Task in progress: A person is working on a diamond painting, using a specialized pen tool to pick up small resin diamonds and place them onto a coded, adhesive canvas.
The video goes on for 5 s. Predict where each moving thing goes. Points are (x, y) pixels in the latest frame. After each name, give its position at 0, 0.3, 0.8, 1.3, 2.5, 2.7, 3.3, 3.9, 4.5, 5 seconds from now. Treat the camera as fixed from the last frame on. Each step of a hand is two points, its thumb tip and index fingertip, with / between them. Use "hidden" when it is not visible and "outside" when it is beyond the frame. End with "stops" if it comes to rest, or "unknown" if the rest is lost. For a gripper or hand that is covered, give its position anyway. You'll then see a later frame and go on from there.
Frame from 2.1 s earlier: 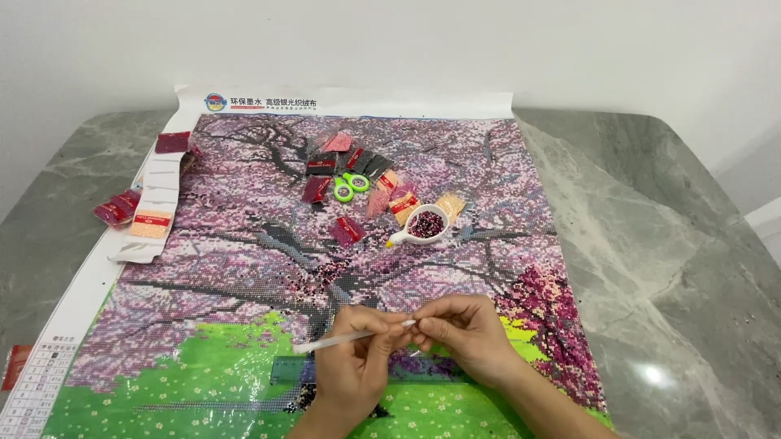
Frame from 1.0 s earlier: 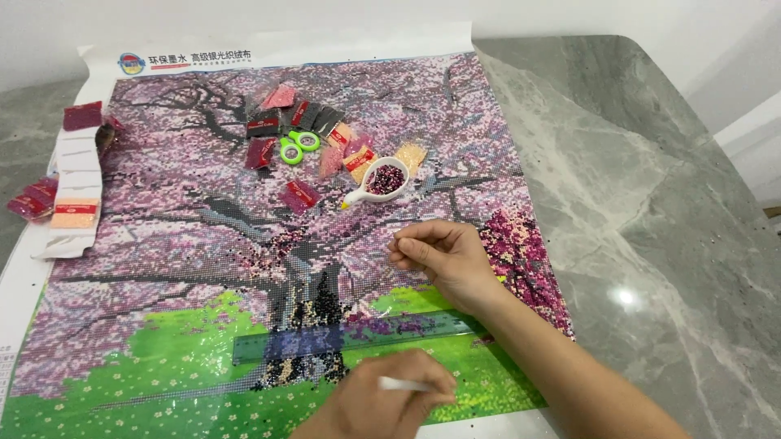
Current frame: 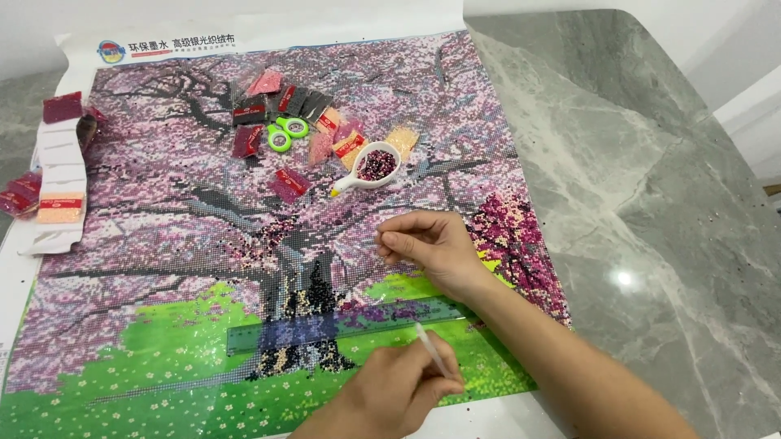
white translucent diamond painting pen: (434, 352) (419, 340) (444, 366) (445, 367) (297, 305) (284, 295) (295, 338) (308, 334) (330, 326) (347, 323)
transparent green ruler: (350, 326) (350, 326) (350, 326) (350, 326) (361, 346) (369, 380) stops
left hand: (458, 382)/(451, 371) (449, 370)/(442, 358) (454, 387)/(448, 376) (455, 389)/(446, 377) (342, 333)/(328, 319) (327, 313)/(320, 305) (351, 335)/(330, 328) (347, 347)/(333, 341) (358, 351)/(351, 339) (370, 341)/(368, 330)
right hand: (387, 243)/(379, 232) (384, 246)/(376, 237) (379, 249)/(375, 241) (380, 246)/(378, 239) (375, 311)/(377, 308) (387, 331)/(391, 333) (378, 347)/(387, 325) (386, 367)/(385, 351) (376, 378)/(375, 362) (367, 384)/(374, 362)

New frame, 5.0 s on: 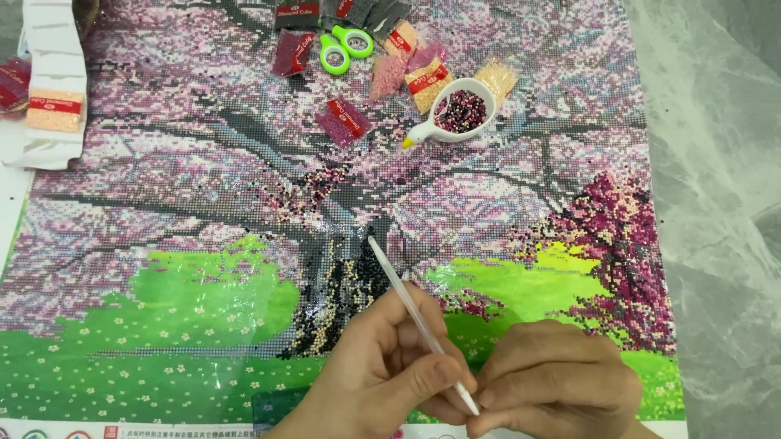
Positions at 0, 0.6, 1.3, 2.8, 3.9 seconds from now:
white translucent diamond painting pen: (422, 324) (425, 326) (442, 343) (421, 248) (433, 260)
left hand: (458, 358)/(446, 334) (461, 364)/(446, 342) (473, 391)/(457, 364) (460, 275)/(440, 263) (468, 283)/(449, 270)
right hand: (466, 430)/(473, 397) (467, 430)/(478, 394) (474, 438)/(484, 405) (538, 272)/(532, 264) (486, 301)/(481, 293)

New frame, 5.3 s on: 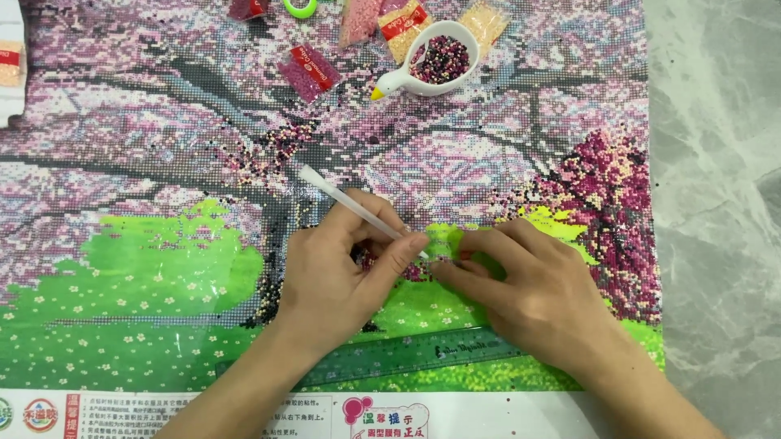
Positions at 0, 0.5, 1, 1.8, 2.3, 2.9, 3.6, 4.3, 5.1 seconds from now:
white translucent diamond painting pen: (362, 213) (385, 219) (399, 227) (399, 226) (399, 227) (400, 228) (348, 260) (359, 309) (363, 309)
small red piece of wax: hidden hidden hidden hidden hidden hidden hidden (469, 331) (468, 314)
left hand: (422, 240)/(399, 234) (428, 248)/(407, 237) (434, 252)/(419, 242) (436, 254)/(419, 243) (435, 255)/(420, 244) (435, 255)/(420, 244) (430, 274)/(412, 259) (440, 339)/(418, 317) (442, 338)/(428, 317)
right hand: (461, 257)/(435, 264) (486, 253)/(443, 258) (463, 256)/(445, 263) (465, 254)/(438, 262) (466, 259)/(441, 258) (469, 255)/(441, 266) (485, 264)/(479, 229) (478, 331)/(476, 277) (478, 315)/(478, 273)

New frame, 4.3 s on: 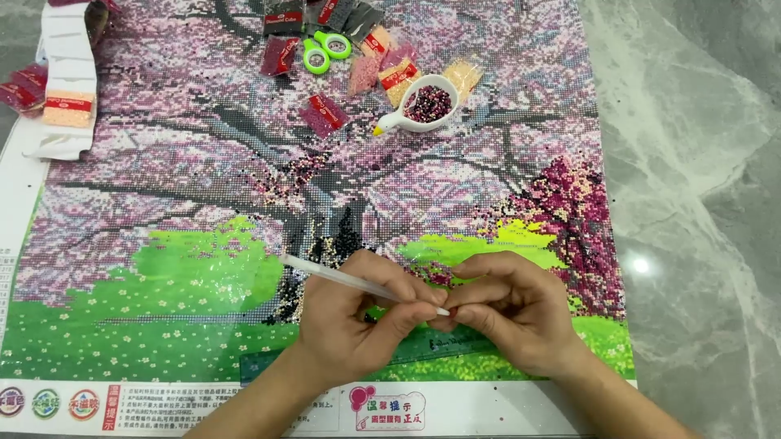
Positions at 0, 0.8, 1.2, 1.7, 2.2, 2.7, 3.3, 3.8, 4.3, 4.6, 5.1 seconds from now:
small red piece of wax: (454, 313) (454, 302) stops
right hand: (461, 313)/(459, 270) (462, 302)/(461, 269) stops

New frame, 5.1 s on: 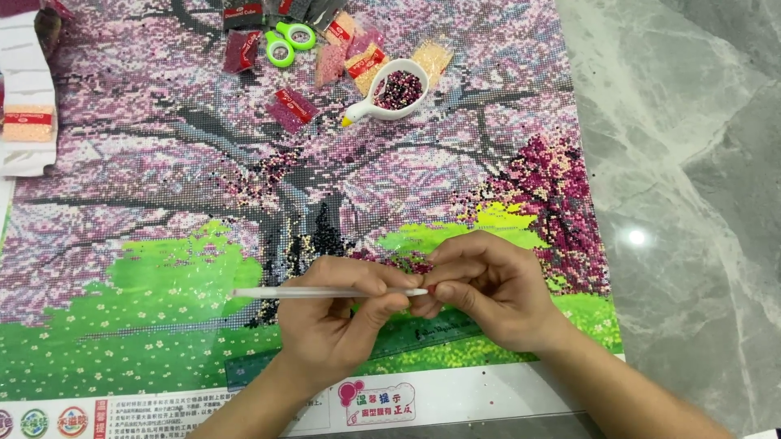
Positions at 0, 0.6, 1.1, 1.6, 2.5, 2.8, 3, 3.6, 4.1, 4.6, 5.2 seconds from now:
white translucent diamond painting pen: (330, 293) (326, 288) (322, 259) (316, 257) (290, 265) (295, 305) (299, 309) (296, 302) (299, 272) (339, 271) (353, 283)
small red piece of wax: (432, 289) (432, 291) (429, 304) (419, 312) (427, 302) (419, 320) (421, 319) (424, 326) (429, 336) (446, 312) (449, 289)
left hand: (400, 301)/(385, 289) (394, 295)/(376, 284) (371, 275)/(358, 259) (367, 267)/(350, 260) (353, 264)/(335, 256) (363, 278)/(353, 275) (366, 281)/(356, 282) (366, 284)/(353, 279) (367, 278)/(352, 269) (384, 299)/(380, 285) (398, 314)/(392, 301)
right hand: (441, 290)/(431, 259) (441, 292)/(428, 264) (436, 304)/(413, 261) (425, 315)/(408, 261) (435, 305)/(413, 246) (426, 320)/(401, 247) (427, 323)/(402, 248) (432, 332)/(403, 259) (436, 337)/(404, 265) (453, 317)/(424, 242) (457, 290)/(442, 218)

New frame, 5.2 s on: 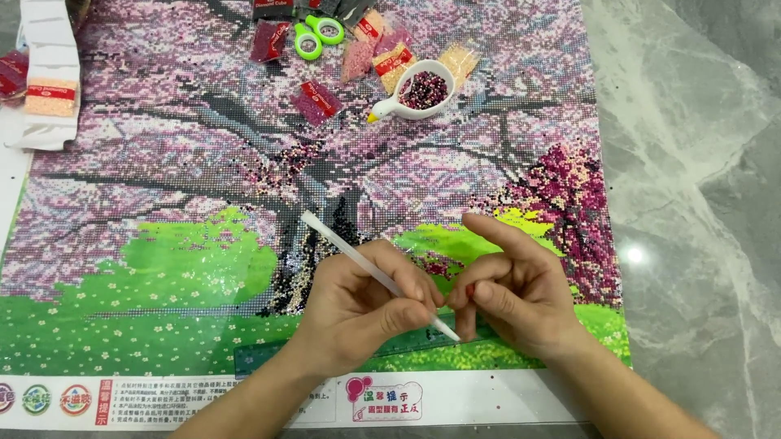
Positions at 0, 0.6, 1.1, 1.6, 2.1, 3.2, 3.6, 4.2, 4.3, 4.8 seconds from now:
white translucent diamond painting pen: (381, 277) (389, 275) (354, 265) (474, 369) (477, 373) (374, 262) (340, 259) (329, 253) (343, 258) (367, 265)
left hand: (426, 310)/(419, 298) (427, 310)/(423, 299) (421, 281)/(411, 272) (510, 387)/(507, 389) (511, 384)/(508, 381) (419, 295)/(433, 300) (391, 283)/(398, 281) (393, 259)/(393, 252) (401, 260)/(400, 259) (410, 261)/(407, 252)
right hand: (480, 292)/(467, 219) (488, 279)/(479, 260) (463, 300)/(451, 281) (539, 221)/(518, 229) (531, 226)/(504, 233) (531, 238)/(506, 248) (449, 318)/(478, 309) (529, 241)/(536, 240) (560, 223)/(556, 224) (620, 180)/(616, 196)

